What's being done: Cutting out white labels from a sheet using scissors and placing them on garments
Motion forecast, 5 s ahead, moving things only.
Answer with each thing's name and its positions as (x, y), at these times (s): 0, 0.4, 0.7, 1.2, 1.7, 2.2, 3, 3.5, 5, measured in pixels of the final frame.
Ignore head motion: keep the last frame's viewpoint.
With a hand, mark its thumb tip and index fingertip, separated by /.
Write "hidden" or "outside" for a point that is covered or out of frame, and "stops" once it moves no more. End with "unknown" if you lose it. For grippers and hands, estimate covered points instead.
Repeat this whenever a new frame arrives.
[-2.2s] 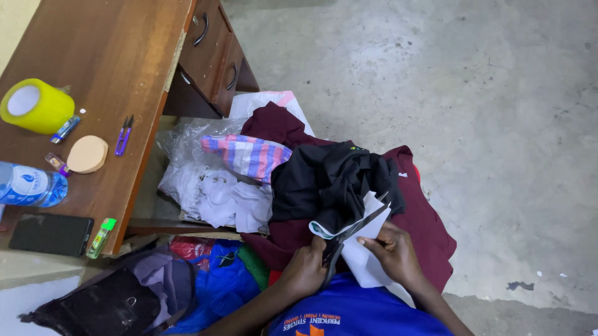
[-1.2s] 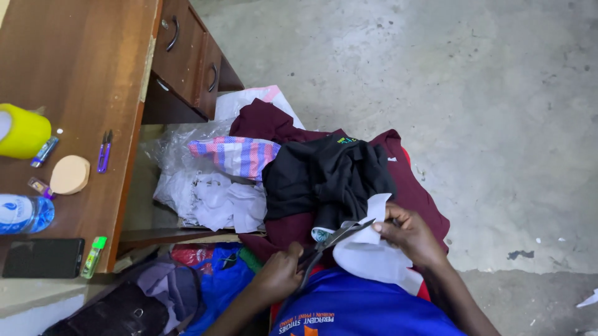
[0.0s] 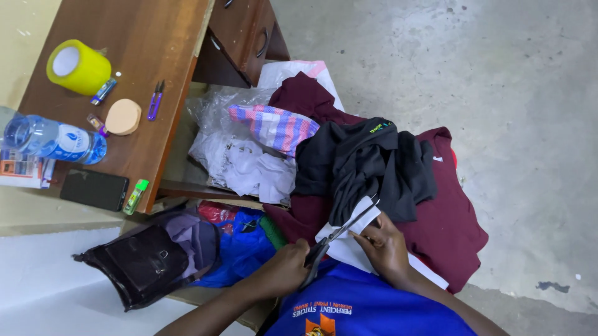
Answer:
black-handled scissors: (330, 238) (326, 237) (326, 227) (335, 180) hidden hidden (143, 219) (333, 182) (325, 151)
black embroidered garment: (364, 168) (365, 170) (364, 170) (367, 165) (238, 213) (165, 207) (227, 266) (233, 234) (233, 234)
long white backing strip: (353, 243) (347, 241) (341, 240) (373, 238) (408, 211) (383, 225) (370, 230) (357, 183) (339, 184)
left hand: (314, 267)/(307, 265) (320, 272)/(313, 266) (322, 253)/(317, 250) (341, 192)/(333, 175) (286, 191)/(278, 174) (224, 195)/(211, 178) (160, 221)/(154, 215) (353, 208)/(341, 193) (340, 177)/(326, 162)
right hand: (352, 235)/(363, 243) (348, 240)/(355, 245) (347, 246)/(354, 250) (388, 224)/(381, 213) (417, 197)/(420, 183) (382, 203)/(375, 193) (369, 207)/(363, 199) (364, 172)/(365, 161) (340, 195)/(339, 160)

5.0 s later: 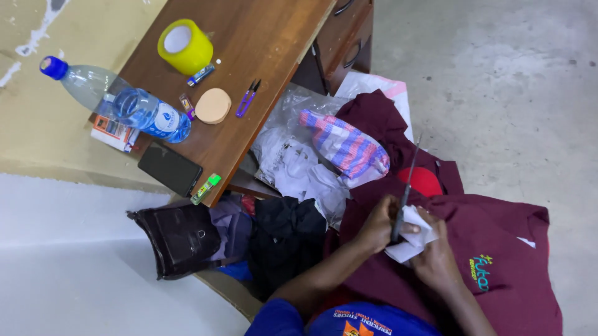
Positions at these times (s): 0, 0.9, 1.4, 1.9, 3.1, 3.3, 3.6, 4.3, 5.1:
black-handled scissors: (406, 194) (323, 188) (318, 186) (309, 182) (560, 288) (564, 270) (540, 251) (504, 223) (480, 262)
long white backing strip: (412, 235) (328, 188) hidden hidden hidden hidden hidden hidden hidden
maroon embroidered garment: (472, 257) (472, 257) (472, 257) (413, 234) (454, 279) (457, 277) (457, 278) (466, 291) (427, 252)
white backing sheet piece: hidden hidden hidden hidden (542, 329) (544, 316) (531, 303) (528, 288) (538, 259)
left hand: (417, 229)/(402, 206) (315, 190)/(321, 190) (327, 182)/(305, 190) (330, 204)/(325, 191) outside outside/(584, 334) outside/(573, 308) (511, 301)/(533, 258) (475, 290)/(468, 271)
right hand: (409, 247)/(420, 210) (377, 232)/(388, 210) (394, 236)/(401, 214) (488, 248)/(502, 244) (465, 293)/(462, 294) (477, 290)/(468, 283) (484, 297)/(472, 280) (528, 308)/(528, 287) (584, 270)/(560, 263)

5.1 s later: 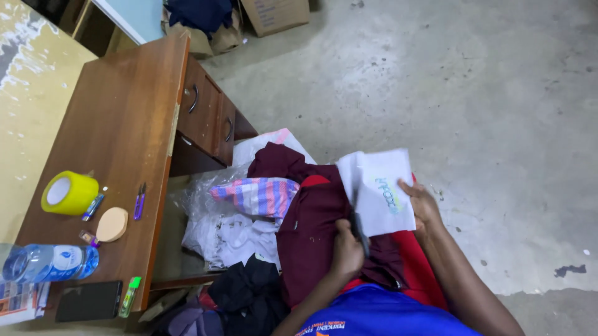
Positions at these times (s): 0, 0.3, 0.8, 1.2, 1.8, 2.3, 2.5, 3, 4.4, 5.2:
black-handled scissors: (355, 217) (315, 195) (344, 199) (345, 194) (355, 225) (348, 221) (362, 239) (365, 232) (347, 254) (348, 266)
maroon embroidered garment: (327, 233) (334, 246) (325, 239) (330, 232) (337, 226) (332, 225) (334, 222) (336, 224) (343, 223) (331, 226)
white backing sheet piece: (378, 191) (368, 215) (371, 211) (373, 210) (378, 209) (376, 211) (374, 215) (377, 201) (406, 196) (389, 207)
left hand: (364, 237)/(353, 227) (353, 222)/(338, 206) (352, 220)/(338, 210) (365, 219)/(360, 213) (366, 249)/(357, 234) (362, 252)/(357, 234) (369, 260)/(359, 247) (364, 238)/(354, 235) (346, 284)/(336, 280) (348, 289)/(342, 287)
right hand: (398, 181)/(391, 185) (387, 212)/(389, 197) (380, 220)/(389, 203) (353, 239)/(361, 224) (371, 235)/(369, 228) (374, 233)/(370, 234) (374, 236)/(380, 243) (371, 223)/(369, 228) (395, 218)/(394, 204) (375, 237)/(373, 230)

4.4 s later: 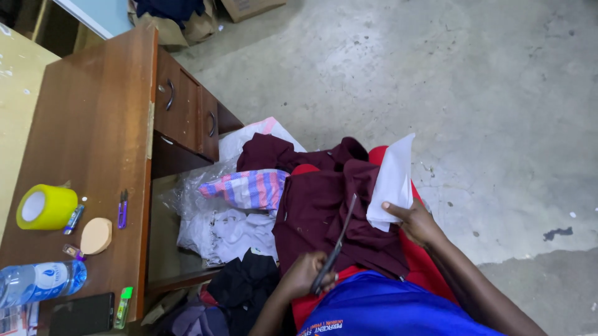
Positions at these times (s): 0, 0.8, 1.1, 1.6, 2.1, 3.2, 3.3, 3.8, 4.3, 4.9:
black-handled scissors: (338, 245) (340, 257) (344, 245) (345, 227) (334, 217) (331, 251) (332, 248) (339, 240) (338, 236) (323, 239)
maroon embroidered garment: (332, 215) (319, 219) (313, 216) (313, 215) (311, 211) (321, 216) (318, 214) (312, 216) (312, 214) (317, 209)
white backing sheet piece: (392, 182) (376, 194) (369, 198) (365, 205) (357, 204) (384, 208) (381, 210) (376, 220) (372, 222) (378, 217)
left hand: (338, 275)/(329, 272) (341, 280)/(335, 279) (347, 269)/(345, 267) (353, 253)/(354, 245) (345, 243)/(342, 240) (320, 277)/(316, 267) (324, 276)/(319, 267) (333, 268)/(326, 260) (326, 262)/(323, 256) (301, 261)/(301, 247)
right hand: (383, 205)/(381, 191) (364, 226)/(362, 218) (361, 233)/(362, 222) (361, 240)/(362, 239) (366, 234)/(370, 238) (378, 205)/(376, 197) (374, 210)/(373, 200) (369, 220)/(368, 216) (369, 221)/(367, 210) (371, 209)/(374, 204)

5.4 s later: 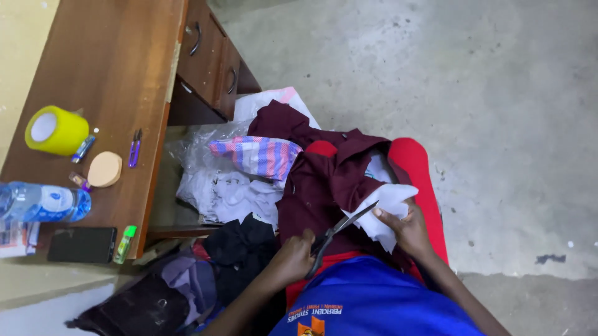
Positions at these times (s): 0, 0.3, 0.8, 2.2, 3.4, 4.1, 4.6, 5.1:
black-handled scissors: (331, 232) (335, 233) (343, 230) (325, 185) (362, 198) (358, 199) (349, 192) (327, 177)
maroon embroidered garment: (332, 191) (331, 191) (335, 188) (343, 191) (337, 202) (338, 201) (342, 205) (347, 195)
white backing sheet piece: (383, 213) (377, 218) (377, 222) (359, 235) (417, 178) (403, 181) (412, 180) (441, 197)
left hand: (313, 254)/(312, 246) (320, 258)/(316, 249) (329, 254)/(325, 246) (336, 203)/(328, 195) (372, 225)/(365, 215) (370, 223)/(364, 213) (363, 216)/(354, 205) (367, 192)/(367, 178)
right hand: (376, 210)/(380, 204) (373, 216)/(377, 215) (367, 231)/(391, 240) (374, 228)/(359, 226) (382, 157)/(385, 156) (370, 169)/(373, 161) (370, 166)/(371, 160) (399, 186)/(386, 178)

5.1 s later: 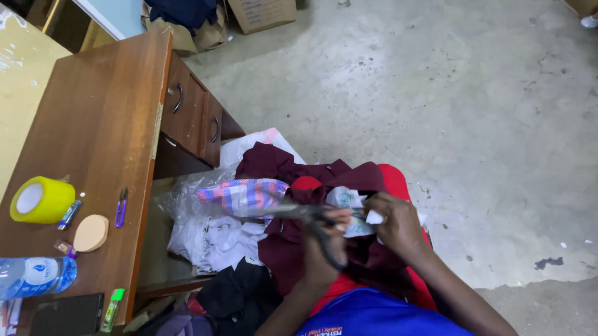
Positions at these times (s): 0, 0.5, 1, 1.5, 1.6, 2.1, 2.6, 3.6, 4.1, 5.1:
black-handled scissors: (306, 214) (331, 211) (295, 190) (289, 184) (293, 193) (299, 196) (298, 205) (316, 215) (284, 199) (292, 183)
maroon embroidered garment: (327, 229) (332, 231) (333, 229) (337, 234) (342, 238) (338, 234) (344, 226) (340, 230) (337, 229) (331, 230)
white backing sheet piece: (416, 221) (406, 230) (417, 246) (401, 262) (405, 266) (398, 270) (408, 255) (401, 243) (407, 238) (386, 257)
left hand: (345, 224)/(343, 211) (351, 229)/(341, 225) (330, 204)/(319, 189) (319, 193)/(319, 183) (326, 197)/(319, 190) (333, 208)/(328, 204) (325, 212)/(322, 211) (346, 228)/(321, 213) (323, 213)/(307, 200) (315, 186)/(298, 177)
right hand: (376, 215)/(363, 208) (388, 202)/(392, 197) (377, 246)/(366, 235) (378, 225)/(373, 221) (384, 212)/(380, 215) (368, 263)/(372, 240) (406, 228)/(404, 209) (388, 221)/(393, 232) (405, 255)/(386, 252) (360, 239)/(356, 237)

